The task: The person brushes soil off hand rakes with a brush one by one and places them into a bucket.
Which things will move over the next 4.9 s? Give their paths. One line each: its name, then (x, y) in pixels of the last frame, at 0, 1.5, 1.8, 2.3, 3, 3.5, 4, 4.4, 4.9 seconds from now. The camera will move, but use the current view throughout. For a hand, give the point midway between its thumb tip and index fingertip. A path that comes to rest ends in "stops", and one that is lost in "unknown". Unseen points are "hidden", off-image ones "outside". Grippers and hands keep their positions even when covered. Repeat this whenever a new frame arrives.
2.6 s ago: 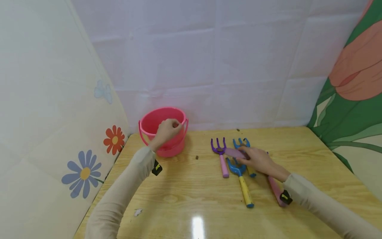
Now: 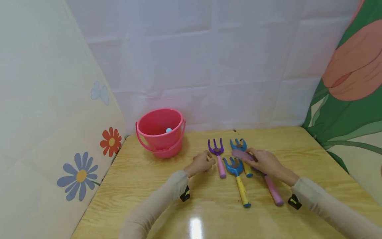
pinkish-purple brush: (245, 156) (243, 157) (243, 157) (243, 158) (241, 160) (238, 161) (236, 160) (235, 159) (234, 157)
purple hand rake with pink handle: (219, 158) (219, 158) (219, 158) (216, 158) (210, 158) (206, 159) (202, 159) (199, 159) (196, 159)
left hand: (216, 162) (223, 165) (223, 165) (221, 165) (214, 166) (210, 166) (206, 164) (202, 164) (199, 164)
right hand: (248, 158) (245, 159) (246, 160) (245, 161) (243, 162) (241, 162) (239, 162) (238, 161) (237, 158)

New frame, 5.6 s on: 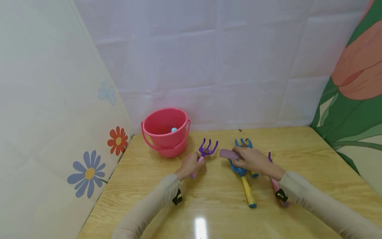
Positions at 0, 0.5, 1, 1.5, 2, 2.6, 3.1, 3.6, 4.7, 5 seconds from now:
pinkish-purple brush: (232, 155) (228, 155) (219, 152) (218, 154) (217, 153) (217, 153) (220, 154) (223, 151) (226, 154) (228, 155)
right hand: (235, 157) (231, 156) (222, 154) (221, 156) (220, 155) (221, 155) (223, 156) (224, 153) (229, 156) (232, 157)

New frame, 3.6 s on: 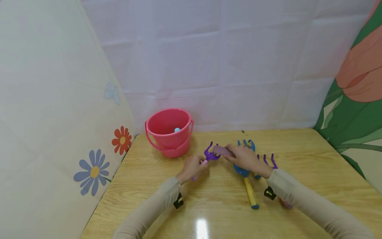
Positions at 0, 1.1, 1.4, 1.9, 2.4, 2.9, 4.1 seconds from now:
pinkish-purple brush: (226, 152) (229, 155) (230, 156) (234, 157) (235, 157) (237, 157) (239, 156)
purple hand rake with pink handle: (205, 162) (203, 161) (204, 161) (202, 159) (199, 152) (196, 139) (173, 124)
left hand: (208, 164) (207, 164) (207, 164) (205, 162) (203, 157) (199, 145) (176, 129)
right hand: (227, 154) (232, 157) (234, 158) (237, 160) (239, 159) (240, 158) (242, 157)

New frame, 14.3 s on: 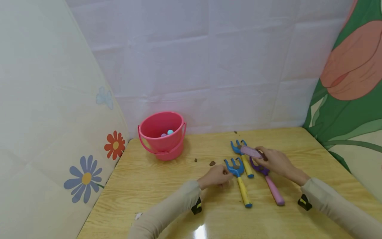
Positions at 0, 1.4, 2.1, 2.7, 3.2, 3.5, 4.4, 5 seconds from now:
pinkish-purple brush: (254, 153) (251, 153) (251, 154) (251, 154) (249, 154) (248, 154) (245, 154) (242, 153)
blue hand rake with yellow handle: (240, 181) (240, 181) (239, 181) (236, 181) (232, 180) (230, 179) (224, 175) (220, 172)
left hand: (234, 179) (244, 189) (244, 189) (241, 189) (237, 186) (235, 185) (228, 181) (224, 176)
right hand: (258, 155) (256, 155) (255, 156) (255, 156) (253, 155) (253, 156) (249, 156) (246, 155)

